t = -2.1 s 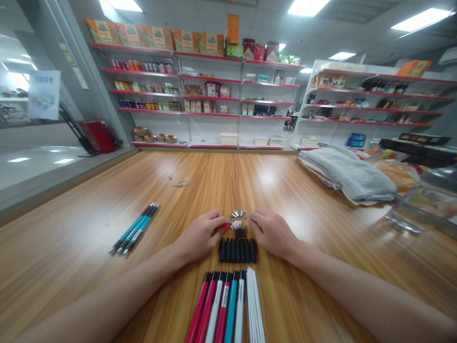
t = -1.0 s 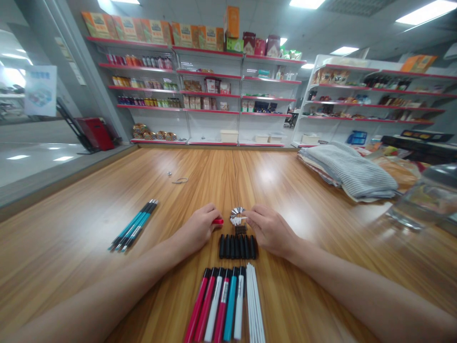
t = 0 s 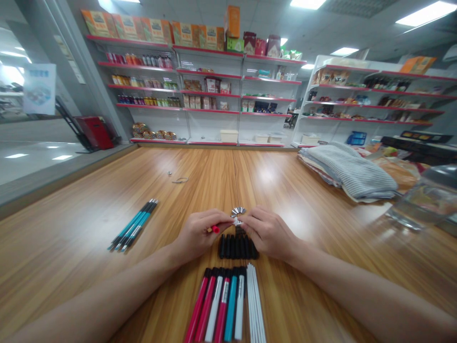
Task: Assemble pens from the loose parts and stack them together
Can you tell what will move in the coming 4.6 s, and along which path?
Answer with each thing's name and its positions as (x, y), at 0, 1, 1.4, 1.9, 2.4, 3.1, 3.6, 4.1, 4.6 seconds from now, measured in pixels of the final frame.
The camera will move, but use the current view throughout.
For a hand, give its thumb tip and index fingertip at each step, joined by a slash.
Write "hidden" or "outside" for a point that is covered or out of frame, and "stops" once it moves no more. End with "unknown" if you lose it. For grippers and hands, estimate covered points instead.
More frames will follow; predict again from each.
red pen barrel: (215, 229) (217, 233) (225, 219) (230, 224) hidden hidden hidden hidden hidden
left hand: (229, 226)/(236, 225) (233, 231)/(238, 228) (227, 221)/(237, 215) (232, 227)/(234, 226) (233, 227)/(230, 228) (231, 225)/(227, 229) (231, 227)/(228, 230) (227, 221)/(226, 224) (226, 222)/(223, 226)
right hand: (245, 226)/(238, 222) (243, 227)/(245, 230) (244, 223)/(248, 228) (244, 223)/(250, 229) (251, 225)/(237, 216) (249, 221)/(247, 225) (246, 224)/(246, 227) (251, 216)/(246, 219) (252, 221)/(246, 222)

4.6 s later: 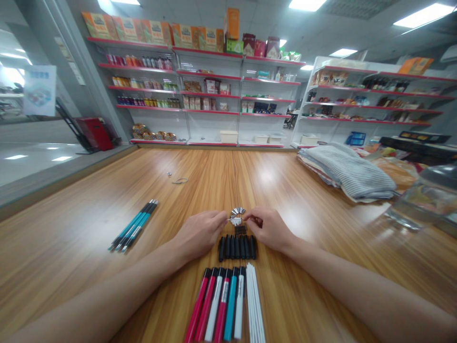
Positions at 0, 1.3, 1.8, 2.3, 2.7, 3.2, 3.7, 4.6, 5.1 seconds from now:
black pen grip: (255, 247) (255, 247) (255, 247) (255, 247) (255, 247) (255, 247) (260, 247) (263, 241) (252, 216)
right hand: (251, 221)/(245, 223) (253, 216)/(250, 218) (252, 218)/(248, 220) (253, 218)/(249, 220) (253, 218)/(249, 220) (248, 221)/(244, 219) (266, 238)/(260, 233) (267, 248)/(263, 242) (256, 216)/(257, 212)

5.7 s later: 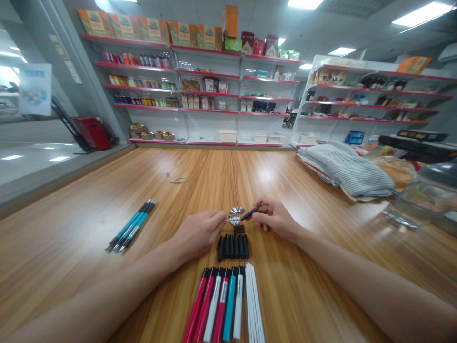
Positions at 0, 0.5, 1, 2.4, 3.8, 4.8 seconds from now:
black pen grip: (248, 214) (243, 217) (239, 221) (241, 223) (241, 223) (234, 213)
right hand: (254, 216)/(256, 212) (249, 221)/(249, 218) (245, 227)/(244, 223) (244, 228)/(242, 223) (244, 229)/(241, 224) (248, 215)/(248, 222)

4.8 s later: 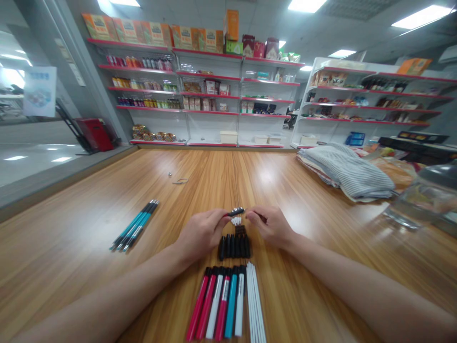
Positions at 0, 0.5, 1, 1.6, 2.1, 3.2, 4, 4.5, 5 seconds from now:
red pen barrel: (221, 218) (210, 212) (206, 208) (210, 213) (204, 212) (218, 221) (225, 220) stops
black pen grip: (235, 213) (206, 192) (209, 192) (214, 194) (218, 201) (232, 217) (235, 219) stops
left hand: (227, 220)/(227, 222) (213, 201)/(213, 204) (213, 202)/(214, 200) (215, 203)/(216, 212) (218, 210)/(220, 209) (225, 221)/(229, 221) (228, 224)/(236, 216) stops
right hand: (248, 215)/(249, 222) (253, 213)/(245, 210) (252, 215)/(246, 213) (251, 217)/(245, 210) (252, 217)/(249, 213) (253, 213)/(249, 215) (248, 221)/(244, 218) stops

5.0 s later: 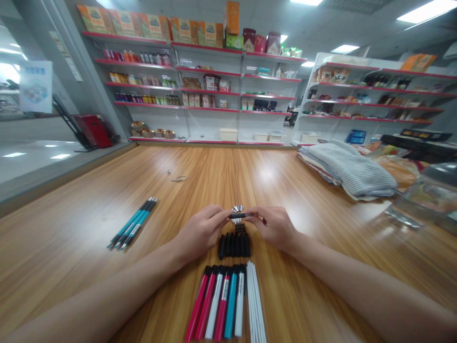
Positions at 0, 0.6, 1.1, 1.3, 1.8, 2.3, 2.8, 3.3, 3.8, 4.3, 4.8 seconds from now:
black pen grip: (238, 215) (239, 218) (238, 222) (238, 222) (238, 222) (238, 223) (238, 222) (238, 222) (238, 224) stops
left hand: (226, 222)/(236, 213) (228, 222)/(235, 218) (230, 225)/(236, 220) (230, 225)/(234, 223) (230, 224)/(235, 221) (229, 223)/(233, 221) (228, 222)/(231, 221) (227, 221)/(229, 221) (229, 224)/(236, 221) (231, 226)/(233, 226) (232, 227)/(241, 220)
right hand: (248, 219)/(246, 214) (250, 222)/(249, 223) (248, 224)/(253, 230) (248, 224)/(253, 230) (249, 225)/(255, 231) (249, 224)/(255, 231) (250, 225)/(255, 231) (250, 225)/(254, 231) (251, 226)/(255, 232) (252, 227)/(256, 234) (253, 230)/(254, 234)

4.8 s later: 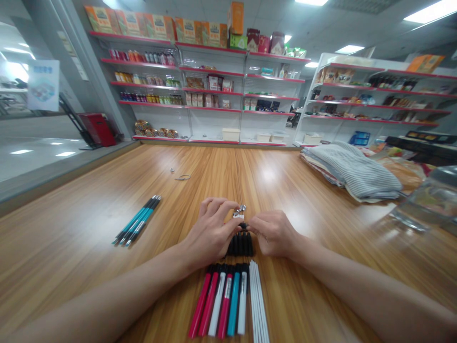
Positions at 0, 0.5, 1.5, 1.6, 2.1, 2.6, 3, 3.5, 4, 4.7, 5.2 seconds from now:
red pen barrel: hidden hidden (203, 214) (202, 214) (206, 211) (205, 211) (205, 212) (207, 210) (180, 195) (164, 226) hidden
black pen grip: (243, 226) (243, 229) hidden hidden (204, 191) (205, 192) (205, 193) (213, 190) (189, 173) (175, 196) hidden
silver pen tip: hidden hidden (201, 185) (199, 183) (204, 182) (206, 183) (205, 183) (216, 180) (192, 166) (178, 190) hidden
left hand: (235, 227)/(245, 220) (238, 230)/(241, 228) (201, 190)/(207, 203) (199, 189)/(207, 200) (207, 195)/(211, 198) (209, 196)/(212, 201) (208, 195)/(212, 201) (217, 199)/(221, 194) (192, 188)/(193, 188) (176, 204)/(160, 210) unknown
right hand: (256, 230)/(257, 234) (254, 235)/(257, 238) (250, 220)/(245, 216) (250, 220)/(246, 217) (250, 221)/(246, 219) (251, 220)/(248, 222) (251, 220)/(250, 223) (251, 220)/(250, 223) (251, 221)/(251, 225) (251, 221)/(254, 228) (250, 221)/(255, 228)

